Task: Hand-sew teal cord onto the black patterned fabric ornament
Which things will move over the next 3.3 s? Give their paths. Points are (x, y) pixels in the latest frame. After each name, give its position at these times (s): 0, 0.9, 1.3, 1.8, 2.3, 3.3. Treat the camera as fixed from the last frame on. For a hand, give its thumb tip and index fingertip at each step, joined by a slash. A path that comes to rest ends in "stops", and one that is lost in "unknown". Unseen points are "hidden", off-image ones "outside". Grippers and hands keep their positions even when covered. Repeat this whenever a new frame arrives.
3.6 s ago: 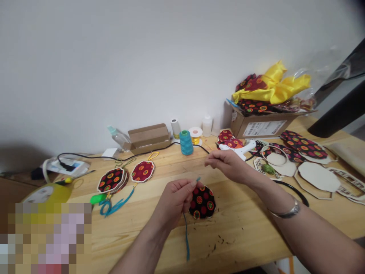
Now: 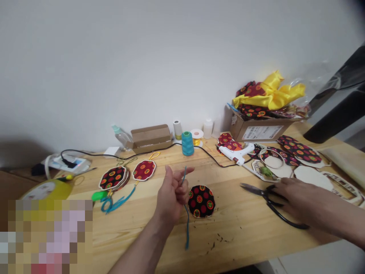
left hand: (170, 165)/(193, 169) (174, 169)/(197, 167) (177, 169)/(196, 168) (195, 175)/(199, 183) (190, 173)/(192, 178) (190, 172)/(194, 175)

